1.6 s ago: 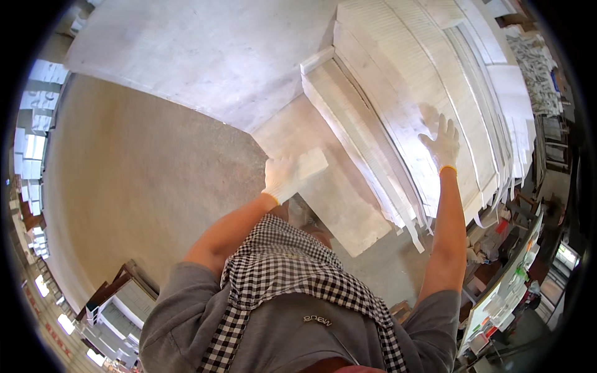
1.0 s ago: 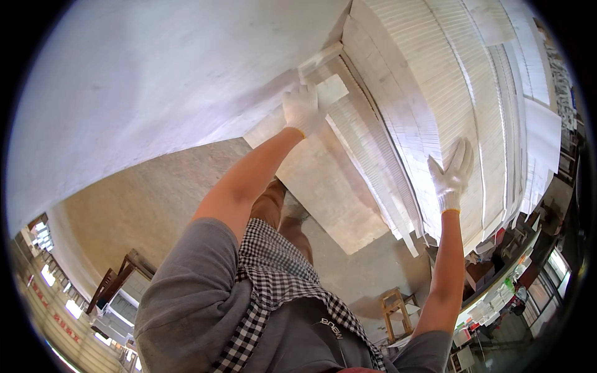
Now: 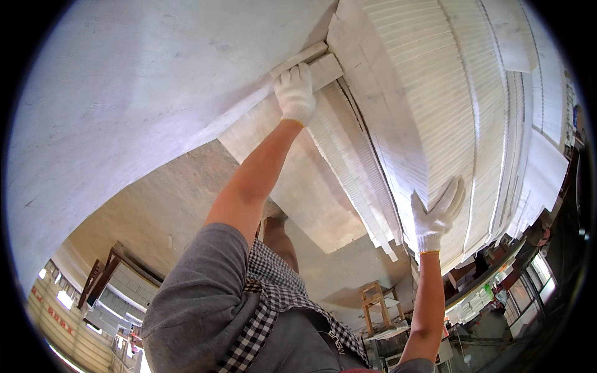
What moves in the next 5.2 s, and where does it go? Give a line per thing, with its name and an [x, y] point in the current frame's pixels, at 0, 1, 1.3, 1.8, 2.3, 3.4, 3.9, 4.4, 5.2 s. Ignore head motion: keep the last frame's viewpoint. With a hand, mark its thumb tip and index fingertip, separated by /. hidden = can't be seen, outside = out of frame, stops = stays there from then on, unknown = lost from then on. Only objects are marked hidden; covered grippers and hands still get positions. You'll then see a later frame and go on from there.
left hand: [308, 90]/[301, 65] [306, 96]/[279, 82] [301, 99]/[274, 82] [307, 99]/[281, 95] [303, 98]/[281, 95] [265, 224]/[259, 218] [238, 229]/[230, 219] [241, 234]/[232, 224] [244, 235]/[234, 225]
right hand: [415, 192]/[457, 178] [417, 191]/[458, 176] [418, 192]/[458, 177] [417, 191]/[459, 178] [417, 191]/[458, 178] [417, 186]/[455, 173] [326, 226]/[341, 215] [321, 282]/[323, 279] [309, 281]/[308, 277]

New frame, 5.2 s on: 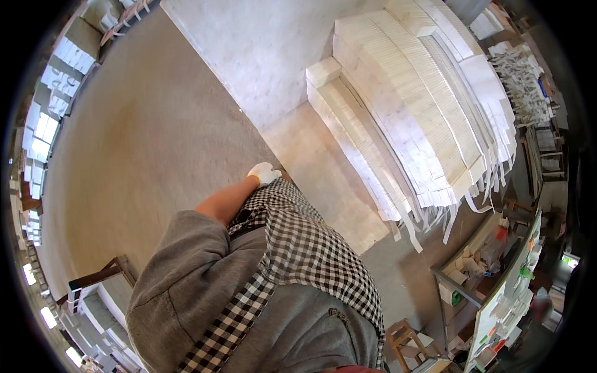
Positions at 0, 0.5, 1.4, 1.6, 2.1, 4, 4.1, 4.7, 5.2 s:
white rectangular marble tile: [324, 72] [324, 72] [325, 73] [325, 73] [332, 82] [336, 83] [336, 83] [335, 83] [331, 77]
white rectangular marble tile: hidden hidden hidden hidden [328, 80] [327, 81] [328, 82] [326, 81] [291, 124]
left hand: [281, 174]/[271, 173] [287, 166]/[281, 167] [318, 98]/[316, 85] [318, 98]/[316, 83] [316, 91]/[317, 86] [315, 90]/[314, 90] [313, 93]/[313, 93] [317, 90]/[315, 90] [284, 130]/[280, 133]
right hand: [337, 263]/[336, 262] [340, 244]/[340, 245] [324, 81]/[330, 84] [324, 80]/[329, 84] [325, 87]/[327, 89] stops

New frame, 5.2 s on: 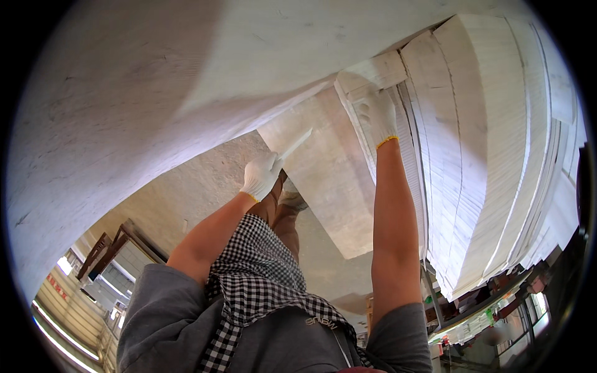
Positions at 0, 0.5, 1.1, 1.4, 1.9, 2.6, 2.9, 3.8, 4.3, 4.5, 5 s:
white rectangular marble tile: [377, 74] [381, 89] [377, 75] stops
white rectangular marble tile: [293, 147] [294, 164] [296, 169] [296, 167] [299, 167] [309, 220] [299, 270] [316, 355] [330, 364] [333, 364] [351, 364]
left hand: [280, 162]/[274, 163] [282, 179]/[277, 177] [285, 182]/[281, 181] [285, 180]/[278, 181] [286, 180]/[279, 179] [298, 221]/[293, 212] [292, 267]/[290, 256] [306, 361]/[334, 348] [319, 368]/[348, 366] [323, 367]/[349, 369] [342, 368]/[362, 365]
right hand: [365, 89]/[368, 86] [370, 94]/[371, 91] [373, 89]/[368, 91] [365, 110]/[370, 105] [360, 106]/[370, 107] [320, 241]/[344, 229] [301, 276]/[307, 268] [297, 355]/[303, 355] [317, 357]/[321, 359] [323, 356]/[325, 357] [340, 360]/[343, 361]

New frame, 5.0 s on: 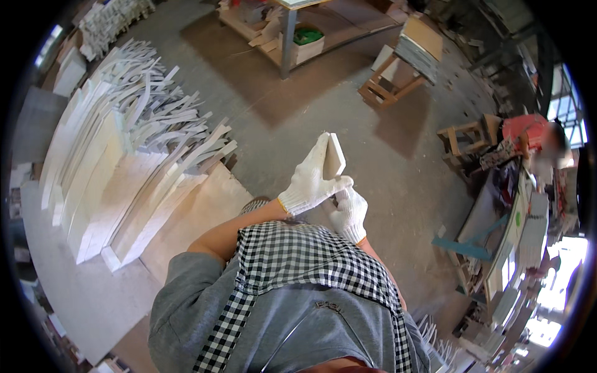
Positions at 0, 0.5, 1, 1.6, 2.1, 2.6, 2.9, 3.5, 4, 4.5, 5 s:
white rectangular marble tile: [334, 160] [355, 98] [359, 54] [359, 14] outside outside outside outside outside outside outside
left hand: [348, 182]/[323, 134] [365, 97]/[359, 82] [364, 39]/[368, 47] [356, 1]/[357, 5] outside outside outside outside outside outside outside
right hand: [325, 196]/[331, 187] [363, 120]/[370, 114] [359, 64]/[355, 67] [363, 20]/[359, 21] [389, 19]/[387, 21] outside outside outside outside outside outside

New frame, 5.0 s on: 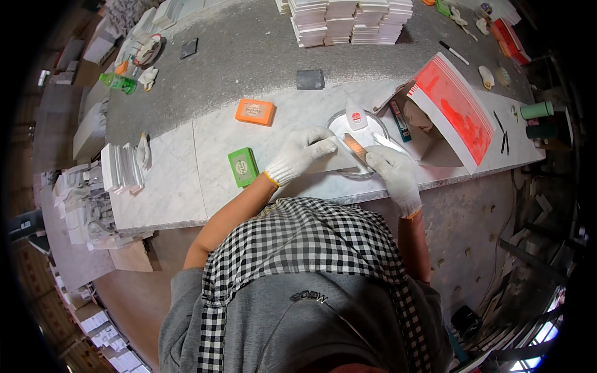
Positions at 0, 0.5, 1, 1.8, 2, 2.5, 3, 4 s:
thin metal scraper blade: [356, 147] [351, 147] [351, 149] [347, 149] [347, 144] [348, 144] [352, 142] [358, 160]
right hand: [370, 157]/[364, 153] [366, 157]/[363, 151] [366, 159]/[365, 151] [362, 157]/[356, 158] [362, 155]/[354, 159] [361, 153]/[354, 155] [366, 153]/[359, 155] [352, 126]/[364, 114]

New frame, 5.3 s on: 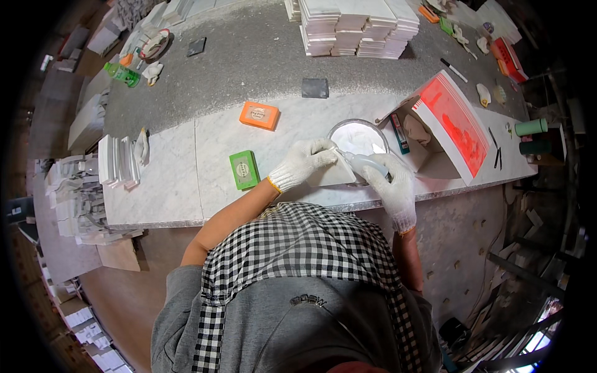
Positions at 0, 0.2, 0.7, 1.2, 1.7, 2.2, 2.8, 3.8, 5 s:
white rectangular marble tile: [331, 170] [331, 170] [332, 171] [331, 171] [327, 165] [318, 168] [313, 171] [323, 175] [312, 161]
thin metal scraper blade: [360, 168] [360, 168] [360, 168] [360, 168] [360, 168] [356, 166] [355, 164] [375, 163] [367, 162]
small translucent glue bottle with red label: [367, 166] [367, 166] [368, 168] [376, 155] [369, 132] [366, 127] stops
left hand: [335, 156]/[337, 158] [336, 154]/[337, 157] [335, 158]/[338, 145] [333, 156]/[335, 138] [333, 154]/[329, 131] [325, 136]/[333, 135] [320, 138]/[327, 144] [336, 180]/[337, 163] [294, 129]/[342, 152]
right hand: [367, 170]/[368, 162] [366, 170]/[367, 162] [367, 170]/[368, 162] [375, 161]/[376, 151] [362, 132]/[369, 125] [362, 172]/[370, 165] [365, 172]/[364, 170] [381, 173]/[377, 167] [371, 170]/[370, 169]

